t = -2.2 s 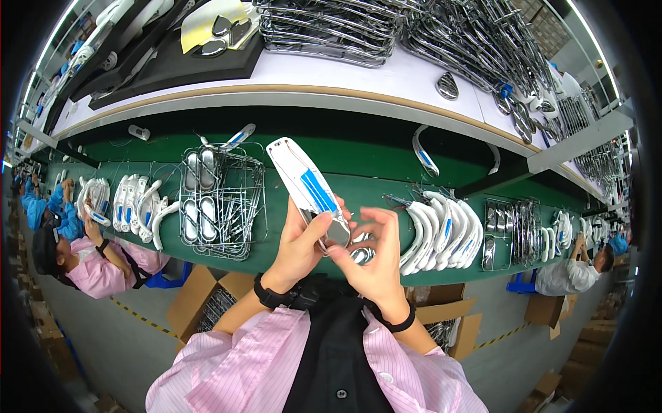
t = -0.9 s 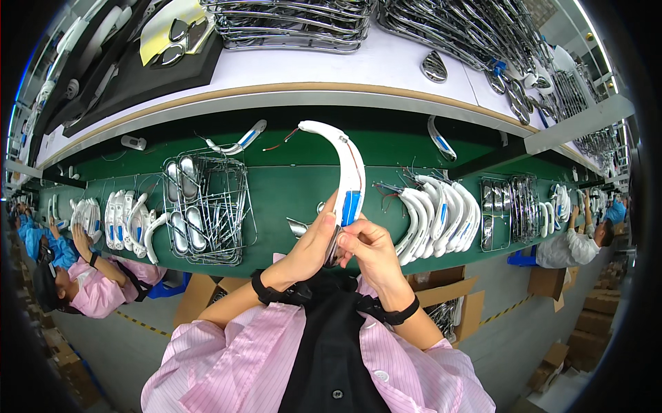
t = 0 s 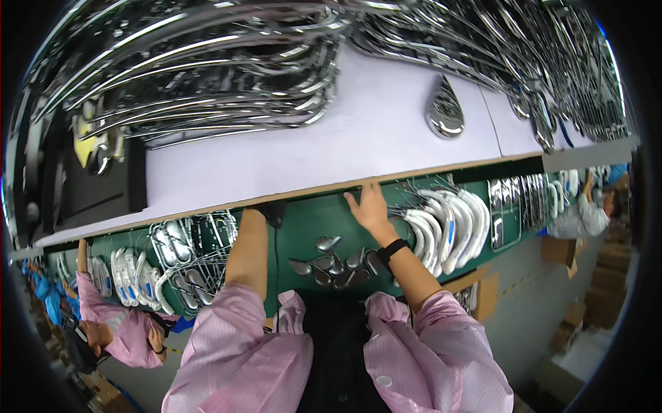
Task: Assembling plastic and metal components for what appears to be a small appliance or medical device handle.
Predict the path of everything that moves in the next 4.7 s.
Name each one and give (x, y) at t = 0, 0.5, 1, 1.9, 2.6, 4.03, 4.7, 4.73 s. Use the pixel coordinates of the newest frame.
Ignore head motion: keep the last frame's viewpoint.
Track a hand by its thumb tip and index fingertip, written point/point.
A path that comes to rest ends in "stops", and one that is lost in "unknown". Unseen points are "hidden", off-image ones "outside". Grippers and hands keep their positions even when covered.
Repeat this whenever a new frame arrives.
white curved handle with blue battery: (388, 177) (443, 159) (490, 144) stops
white curved handle with blue battery: (240, 201) (273, 199) (277, 411) hidden hidden (327, 192) (509, 282) (509, 282)
chrome teardrop cap: (327, 244) (328, 242) (366, 282) (318, 364) (327, 375) hidden hidden hidden
chrome teardrop cap: hidden hidden hidden hidden (363, 336) (370, 254) (414, 321) (418, 321)
left hand: (257, 174)/(267, 172) (271, 172)/(268, 177) (285, 311)/(301, 274) (319, 332)/(284, 297) (323, 350)/(307, 311) (305, 175)/(286, 154) (417, 278)/(407, 254) (415, 276)/(406, 253)
right hand: (350, 193)/(359, 182) (331, 240)/(346, 242) (367, 264)/(359, 257) (320, 348)/(332, 329) (335, 349)/(323, 344) (372, 257)/(381, 247) (418, 326)/(420, 319) (421, 326)/(423, 319)

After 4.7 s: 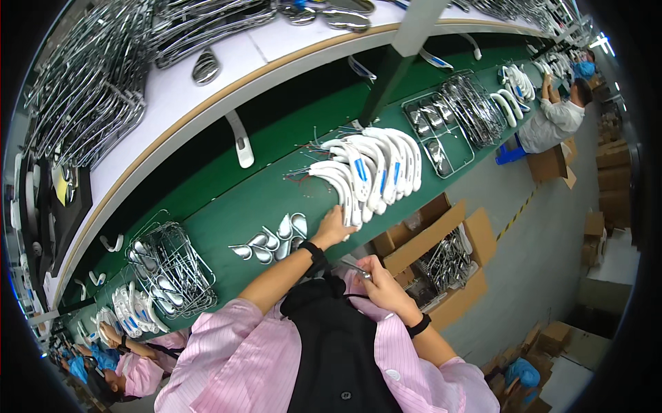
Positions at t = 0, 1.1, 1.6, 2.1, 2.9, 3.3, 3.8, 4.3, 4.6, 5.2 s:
white curved handle with blue battery: (345, 196) (208, 232) (200, 244) (191, 259) (180, 172) (211, 113) (213, 132) (225, 144) (253, 126) (253, 126)
white curved handle with blue battery: (359, 170) (359, 170) (359, 170) (359, 170) (359, 170) (359, 170) (359, 170) (359, 170) (353, 171) (336, 167)
chrome teardrop cap: (358, 269) (277, 237) (289, 240) (288, 249) (279, 236) (278, 217) (264, 208) hidden hidden hidden
chrome teardrop cap: hidden hidden hidden hidden hidden hidden (287, 215) (306, 230) (344, 231) (326, 225)
left hand: (356, 230)/(341, 211) (276, 226)/(258, 197) (269, 234)/(259, 201) (279, 239)/(258, 200) (256, 205)/(259, 177) (265, 189)/(273, 171) (252, 182)/(264, 171) (260, 161)/(238, 149) (352, 182)/(342, 175) (326, 159)/(327, 159)
right hand: (364, 275)/(362, 267) (295, 258)/(278, 220) (295, 246)/(300, 239) (296, 257)/(297, 259) (280, 221)/(282, 221) (280, 209)/(280, 210) (285, 185)/(290, 184) (307, 228)/(308, 220) (334, 235)/(337, 232) (388, 296)/(367, 281)

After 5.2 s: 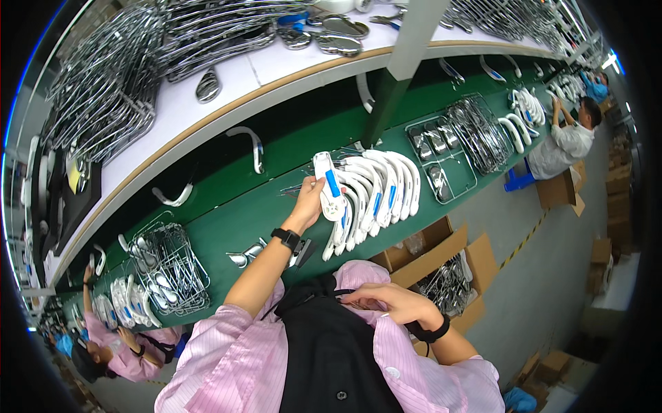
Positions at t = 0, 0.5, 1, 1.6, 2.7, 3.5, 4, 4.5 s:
white curved handle with blue battery: (329, 186) (247, 203) (200, 219) (204, 225) (231, 211) (205, 198) hidden hidden
chrome teardrop cap: (310, 241) (278, 230) (245, 253) (252, 260) (258, 267) (225, 227) hidden hidden
chrome teardrop cap: hidden hidden hidden hidden hidden (272, 240) (284, 235) (328, 245)
left hand: (321, 178)/(323, 178) (228, 206)/(261, 186) (223, 229)/(211, 202) (237, 236)/(219, 208) (227, 243)/(240, 206) (221, 210)/(220, 195) (211, 186)/(209, 186) (251, 169)/(248, 166)
right hand: (365, 316)/(346, 299) (297, 255)/(294, 218) (255, 266)/(243, 240) (264, 273)/(250, 248) (273, 260)/(279, 246) (275, 239)/(286, 229) (287, 238)/(296, 234) (327, 241)/(322, 237)

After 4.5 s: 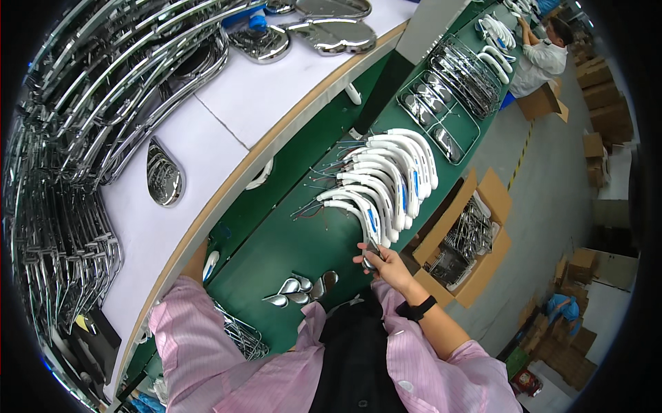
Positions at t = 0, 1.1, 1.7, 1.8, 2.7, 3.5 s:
white curved handle with blue battery: (262, 174) (247, 282) (267, 286) (265, 289) (266, 303) (282, 254)
chrome teardrop cap: (369, 257) (305, 342) (324, 351) (326, 352) (340, 354) (313, 328)
left hand: (248, 200)/(242, 198) (287, 334)/(254, 316) (312, 363)/(285, 315) (314, 365)/(287, 314) (339, 366)/(305, 326) (271, 316)/(308, 290)
right hand: (368, 254)/(359, 250) (317, 352)/(300, 337) (326, 358)/(317, 347) (327, 360)/(320, 349) (336, 365)/(335, 346) (315, 325)/(320, 321)

